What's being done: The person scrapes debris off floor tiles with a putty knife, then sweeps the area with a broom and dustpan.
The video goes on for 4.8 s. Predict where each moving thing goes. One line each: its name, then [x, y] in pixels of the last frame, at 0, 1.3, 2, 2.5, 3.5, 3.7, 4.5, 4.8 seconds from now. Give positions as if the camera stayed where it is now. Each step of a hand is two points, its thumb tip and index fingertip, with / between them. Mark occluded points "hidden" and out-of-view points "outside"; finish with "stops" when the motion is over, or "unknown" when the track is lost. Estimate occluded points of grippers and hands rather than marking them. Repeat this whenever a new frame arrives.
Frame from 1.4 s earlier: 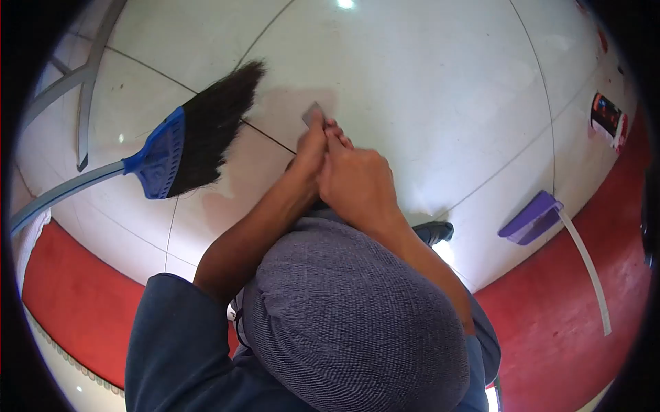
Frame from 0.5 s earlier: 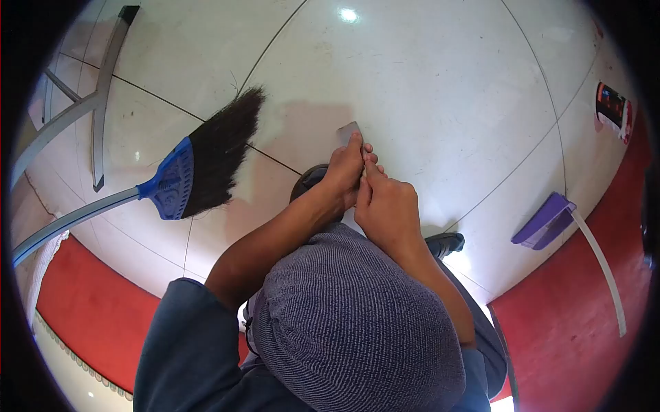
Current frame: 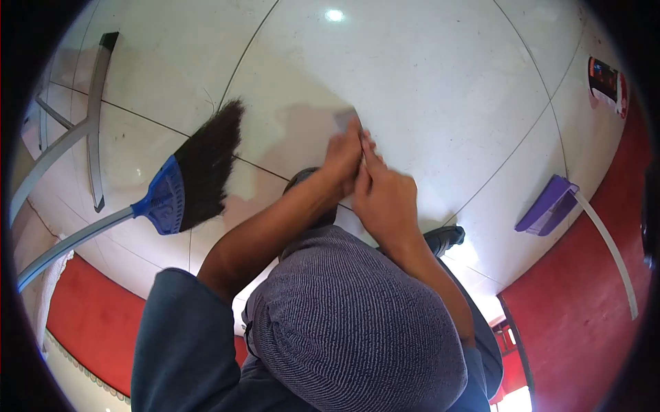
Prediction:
metal putty knife: [358, 134] [383, 170] [537, 140] [509, 125] [443, 91] [440, 91] [323, 76] [312, 74]
left hand: [356, 117]/[368, 137] [378, 154]/[390, 171] [319, 49]/[275, 28] [434, 97]/[438, 68] [442, 77]/[449, 94] [437, 73]/[445, 93] [319, 61]/[336, 70] [313, 61]/[330, 70]
right hand: [369, 174]/[371, 147] [401, 204]/[399, 183] [544, 169]/[542, 152] [518, 148]/[515, 134] [463, 109]/[457, 103] [461, 106]/[455, 102] [328, 86]/[331, 85] [311, 84]/[318, 82]

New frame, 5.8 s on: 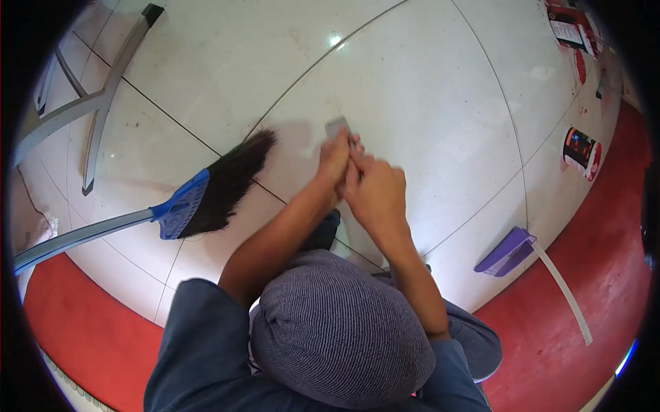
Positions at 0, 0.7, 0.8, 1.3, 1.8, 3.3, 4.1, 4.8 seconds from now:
metal putty knife: [346, 142] [358, 143] [357, 118] [364, 100] [392, 96] [500, 233] [501, 169] [490, 163]
left hand: [342, 123]/[355, 137] [355, 118]/[366, 129] [355, 99]/[367, 111] [362, 83]/[376, 98] [393, 84]/[403, 98] [436, 164]/[440, 135] [364, 237]/[363, 234] [362, 235]/[359, 232]
right hand: [351, 156]/[351, 153] [366, 150]/[364, 146] [366, 124]/[363, 125] [377, 112]/[373, 111] [402, 106]/[404, 108] [500, 244]/[498, 238] [503, 178]/[501, 170] [494, 170]/[489, 164]

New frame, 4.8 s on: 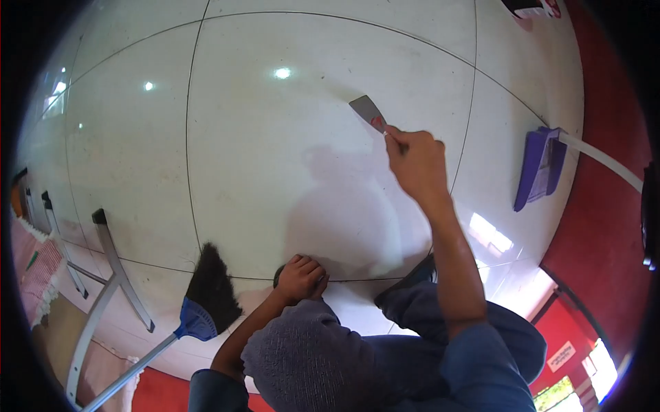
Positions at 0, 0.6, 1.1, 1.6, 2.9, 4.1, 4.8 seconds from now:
metal putty knife: [379, 125] [351, 109] [344, 111] [342, 88] [338, 94] [370, 90] [335, 111]
left hand: [326, 276]/[320, 275] [324, 277]/[319, 275] [308, 123]/[348, 139] [333, 75]/[356, 77] [334, 80]/[348, 85] [369, 77]/[380, 85] [331, 95]/[343, 105]
right hand: [389, 129]/[383, 124] [364, 118]/[357, 116] [357, 122]/[358, 115] [354, 106]/[351, 104] [346, 104]/[351, 107] [378, 97]/[383, 97] [347, 129]/[350, 127]

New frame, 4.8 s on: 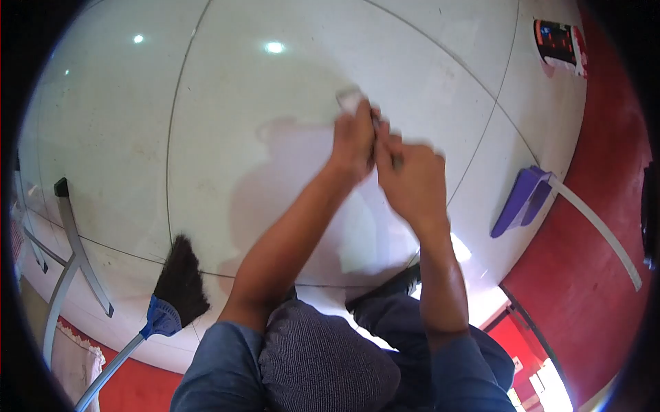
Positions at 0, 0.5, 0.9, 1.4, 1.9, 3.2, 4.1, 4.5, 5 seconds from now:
metal putty knife: [368, 116] [397, 154] [406, 180] [409, 165] [427, 212] [448, 208] [461, 132] [460, 119] [508, 169]
left hand: [365, 96]/[376, 112] [396, 134]/[403, 152] [406, 162]/[411, 174] [413, 145]/[416, 159] [432, 197]/[432, 207] [449, 195]/[451, 203] [459, 113]/[462, 122] [439, 111]/[441, 126] [413, 201]/[429, 164]
right hand: [383, 145]/[381, 140] [407, 183]/[406, 167] [415, 205]/[411, 197] [419, 191]/[414, 188] [439, 230]/[432, 230] [458, 229]/[451, 227] [475, 151]/[469, 148] [472, 133]/[467, 140] [514, 190]/[512, 177]

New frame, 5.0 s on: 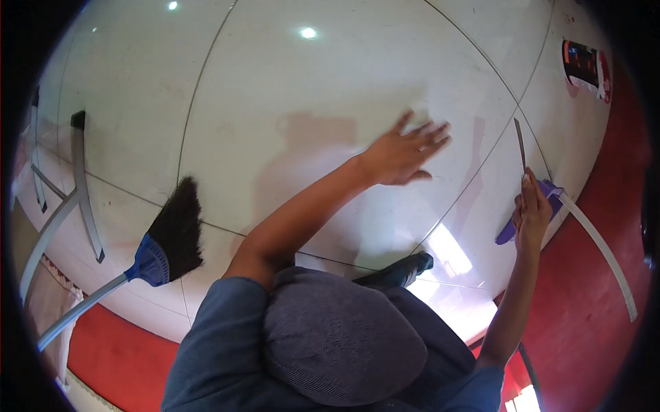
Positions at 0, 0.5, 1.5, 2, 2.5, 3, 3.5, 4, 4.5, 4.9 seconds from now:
metal putty knife: [523, 162] [479, 177] [466, 167] [222, 168] [247, 189] [248, 234] [283, 254] [258, 240] [295, 255] [326, 261]
left hand: [428, 177]/[448, 142] [402, 209]/[426, 179] [371, 117]/[371, 105] [276, 264]/[268, 259] [262, 257]/[257, 250] [217, 338]/[206, 325] [255, 248]/[281, 257] [255, 228]/[264, 229] [296, 243]/[307, 252] [326, 246]/[336, 254]
right hand: [527, 182]/[526, 171] [483, 198]/[482, 179] [468, 201]/[466, 174] [233, 181]/[237, 165] [261, 206]/[257, 191] [266, 240]/[264, 231] [300, 265]/[297, 257] [271, 260]/[264, 248] [313, 278]/[303, 262] [341, 283]/[331, 264]

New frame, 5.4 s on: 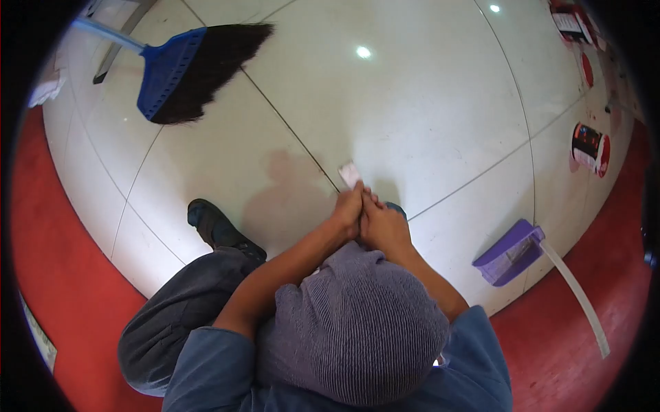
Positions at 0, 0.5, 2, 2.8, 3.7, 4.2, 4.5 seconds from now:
metal putty knife: [358, 187] [375, 163] [414, 212] [458, 188] [479, 196] [484, 205] [508, 170]
left hand: [356, 175]/[365, 188] [378, 159]/[383, 170] [418, 201]/[418, 212] [457, 183]/[455, 194] [452, 211]/[437, 211] [397, 255]/[409, 242] [396, 252]/[409, 242]
right hand: [369, 212]/[366, 193] [379, 195]/[378, 178] [413, 230]/[417, 216] [462, 206]/[459, 197] [478, 205]/[479, 195] [488, 210]/[484, 203] [508, 176]/[504, 171]

